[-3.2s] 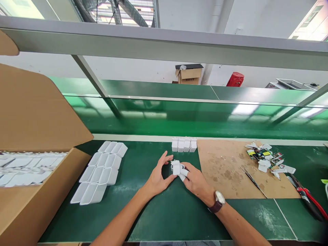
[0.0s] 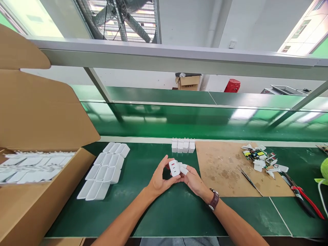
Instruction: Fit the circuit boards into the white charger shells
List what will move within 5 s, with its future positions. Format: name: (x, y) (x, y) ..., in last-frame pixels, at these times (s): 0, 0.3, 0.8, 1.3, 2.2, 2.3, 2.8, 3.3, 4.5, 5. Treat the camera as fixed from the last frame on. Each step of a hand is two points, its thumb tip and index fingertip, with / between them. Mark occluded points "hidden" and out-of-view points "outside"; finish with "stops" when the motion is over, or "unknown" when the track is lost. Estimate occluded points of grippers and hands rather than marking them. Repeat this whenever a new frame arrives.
white charger shell with circuit board and plug cap: (175, 168) (175, 169) (178, 165) (176, 165) (174, 165) (175, 165) (175, 165) (175, 166) (173, 173) (172, 177)
left hand: (176, 175)/(167, 156) (178, 179)/(167, 157) (180, 179)/(169, 154) (179, 178)/(170, 154) (168, 167)/(168, 154) (169, 168)/(169, 154) (173, 174)/(166, 152) (175, 180)/(165, 152) (178, 177)/(174, 161) (174, 175)/(179, 165)
right hand: (180, 167)/(174, 167) (179, 168)/(173, 168) (181, 168)/(179, 162) (183, 171)/(178, 164) (181, 172)/(176, 165) (180, 173)/(174, 166) (182, 172)/(175, 168) (181, 170)/(175, 166) (178, 171)/(174, 168) (250, 181)/(248, 176)

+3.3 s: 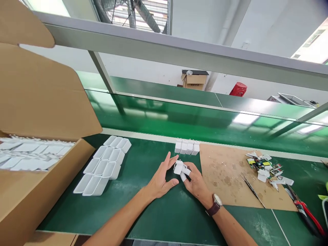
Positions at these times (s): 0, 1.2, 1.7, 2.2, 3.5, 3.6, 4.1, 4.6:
white charger shell with circuit board and plug cap: (178, 167) (176, 176) (174, 179) (176, 180) (176, 181) stops
metal tweezers: (253, 191) (253, 191) (249, 185) (216, 176) (201, 195) (199, 195) (198, 193) (196, 193)
left hand: (178, 183)/(169, 153) (180, 180)/(178, 163) (176, 177)/(183, 168) (178, 177)/(184, 171) (182, 183)/(183, 173) (182, 184)/(184, 174) (183, 185)/(182, 178) (183, 184)/(182, 179)
right hand: (183, 173)/(178, 168) (181, 173)/(176, 170) (253, 191)/(250, 185) (224, 185)/(215, 175) (196, 195)/(192, 192) (195, 194)/(192, 193) (189, 192)/(185, 190) (186, 192)/(183, 190)

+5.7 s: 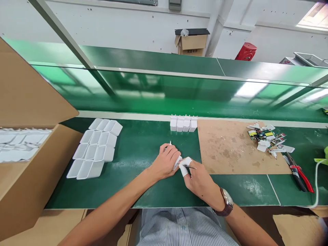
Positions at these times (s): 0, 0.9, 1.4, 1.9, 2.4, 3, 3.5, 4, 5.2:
white charger shell with circuit board and plug cap: (177, 163) (167, 159) (171, 161) (177, 164) (177, 164) (167, 159) (165, 158) (167, 160) (171, 160)
metal tweezers: (188, 167) (198, 176) (191, 176) (193, 176) (189, 169) (198, 182) (191, 182) (187, 179) (207, 180)
left hand: (181, 163)/(182, 157) (178, 160)/(174, 151) (177, 161)/(176, 153) (179, 164)/(182, 159) (180, 165)/(182, 159) (177, 161)/(172, 152) (175, 158)/(171, 152) (174, 160)/(173, 153) (182, 183)/(176, 153)
right hand: (185, 167)/(181, 171) (186, 175)/(185, 174) (181, 171)/(177, 170) (185, 172)/(180, 172) (185, 170)/(181, 174) (184, 176)/(182, 175) (179, 174)/(174, 172) (177, 172)/(172, 171) (194, 173)/(193, 173)

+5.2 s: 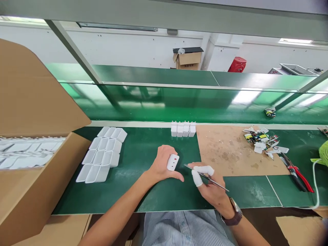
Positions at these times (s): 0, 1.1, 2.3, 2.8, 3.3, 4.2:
metal tweezers: (207, 178) (202, 174) (193, 173) (191, 172) (190, 171) (223, 159)
left hand: (183, 183)/(177, 156) (183, 179)/(177, 156) (185, 176)/(179, 161) (186, 180)/(180, 162) (185, 179)/(180, 162) (179, 174)/(171, 151)
right hand: (194, 172)/(193, 172) (195, 173)/(192, 167) (185, 172)/(182, 171) (185, 171)/(182, 173) (184, 171)/(183, 175) (221, 169)/(222, 152)

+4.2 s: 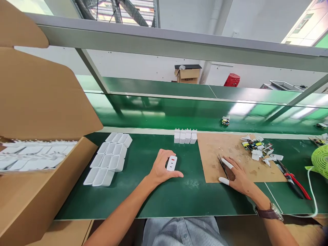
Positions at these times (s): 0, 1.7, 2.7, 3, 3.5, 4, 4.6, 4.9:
white charger shell with circuit board and plug cap: (172, 163) (168, 161) (168, 159) (174, 155) (180, 157) (182, 158) (182, 160) (181, 161)
circuit board with yellow transformer and white plug cap: (225, 122) hidden (235, 145) stops
left hand: (183, 178)/(175, 156) (181, 175)/(171, 152) (181, 170)/(171, 152) (178, 160)/(171, 153) (177, 158)/(178, 152) (176, 161)/(179, 152) (181, 165)/(184, 161) (180, 165)/(184, 163)

